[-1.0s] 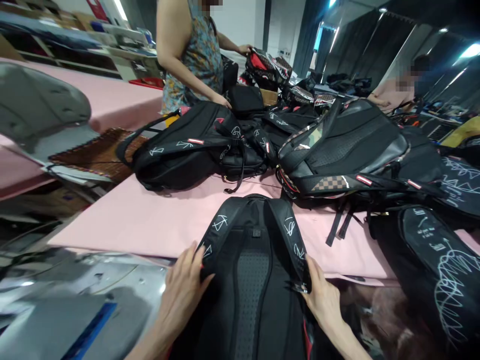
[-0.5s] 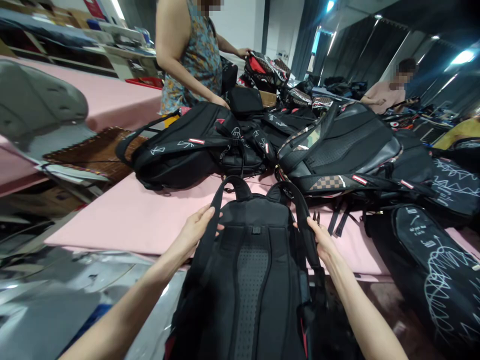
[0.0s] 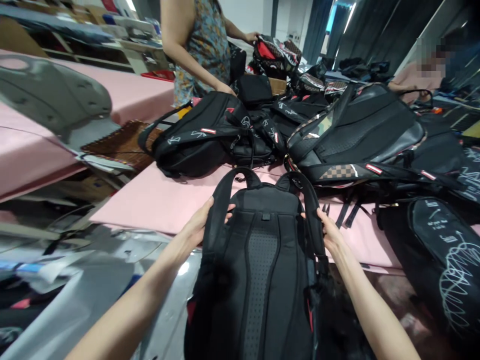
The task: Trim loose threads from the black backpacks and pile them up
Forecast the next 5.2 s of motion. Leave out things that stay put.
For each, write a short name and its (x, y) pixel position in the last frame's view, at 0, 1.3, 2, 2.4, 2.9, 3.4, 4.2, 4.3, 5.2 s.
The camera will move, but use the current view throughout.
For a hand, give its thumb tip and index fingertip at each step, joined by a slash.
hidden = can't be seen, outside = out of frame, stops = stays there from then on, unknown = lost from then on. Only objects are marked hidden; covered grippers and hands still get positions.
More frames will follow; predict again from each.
black backpack with white scribbles: (259, 272) (256, 294) (257, 288) (257, 285) (260, 282) (257, 281) (261, 276) (259, 277) (258, 279)
thread snips: (325, 211) (255, 258) (331, 260) (323, 275) (325, 289) (329, 288) (335, 290) (337, 291) (325, 279)
right hand: (314, 210)/(307, 212) (252, 257)/(247, 254) (320, 261)/(319, 252) (321, 279)/(318, 272) (322, 295)/(322, 296) (321, 295)/(323, 297) (325, 294)/(324, 299) (325, 293)/(323, 294) (315, 283)/(318, 290)

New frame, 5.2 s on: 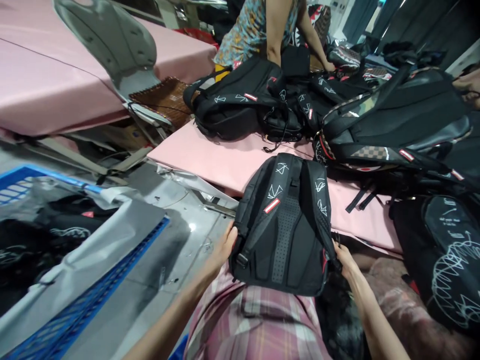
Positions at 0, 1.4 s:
left hand: (236, 226)/(240, 219) (221, 223)/(223, 230)

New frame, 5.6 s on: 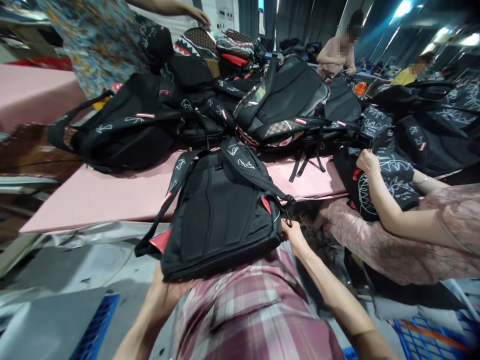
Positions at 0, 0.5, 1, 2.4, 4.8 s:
black backpack with white scribbles: (220, 215) (227, 217) (229, 212) (240, 199) hidden
thread snips: (287, 220) (288, 224) (290, 214) (295, 198) (287, 184)
left hand: (165, 254)/(184, 250) (183, 257)/(189, 255) unknown
right hand: (278, 219)/(284, 231) (280, 226)/(282, 234) (291, 219)/(289, 208) (295, 199)/(293, 198) (279, 185)/(278, 188)

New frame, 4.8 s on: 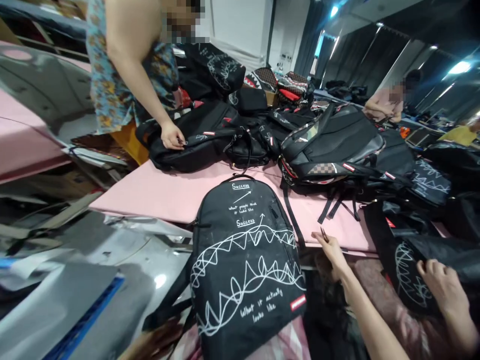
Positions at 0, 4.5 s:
thread snips: (324, 236) (310, 228)
brown checkered shark backpack: (331, 145) (317, 154)

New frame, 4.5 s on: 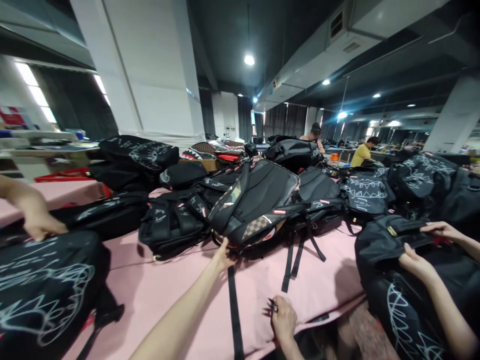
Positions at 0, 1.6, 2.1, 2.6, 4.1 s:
brown checkered shark backpack: (255, 205) hidden outside (23, 325) (23, 325)
black backpack with white scribbles: (217, 187) (217, 187) (217, 187) (217, 187) (231, 186)

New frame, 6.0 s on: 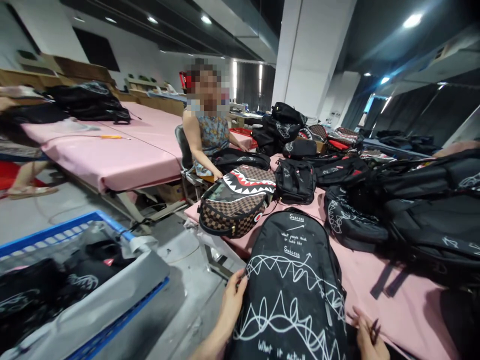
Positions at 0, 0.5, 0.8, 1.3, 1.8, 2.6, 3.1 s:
thread snips: (373, 330) (360, 348) (386, 353) (328, 323) (355, 317) (345, 274) (356, 288)
black backpack with white scribbles: (291, 295) (293, 310) (298, 304) (306, 306) (317, 304) (321, 296) (319, 291)
left hand: (244, 274)/(244, 270) (239, 278)/(242, 272) (249, 273)/(247, 265) (297, 327)/(307, 317) (309, 299)/(314, 297) (339, 264)/(335, 266) (344, 308)/(335, 294)
right hand: (356, 320)/(351, 310) (349, 331)/(345, 322) (376, 337)/(367, 327) (326, 313)/(320, 305) (346, 316)/(340, 313) (345, 274)/(344, 270) (360, 289)/(358, 288)

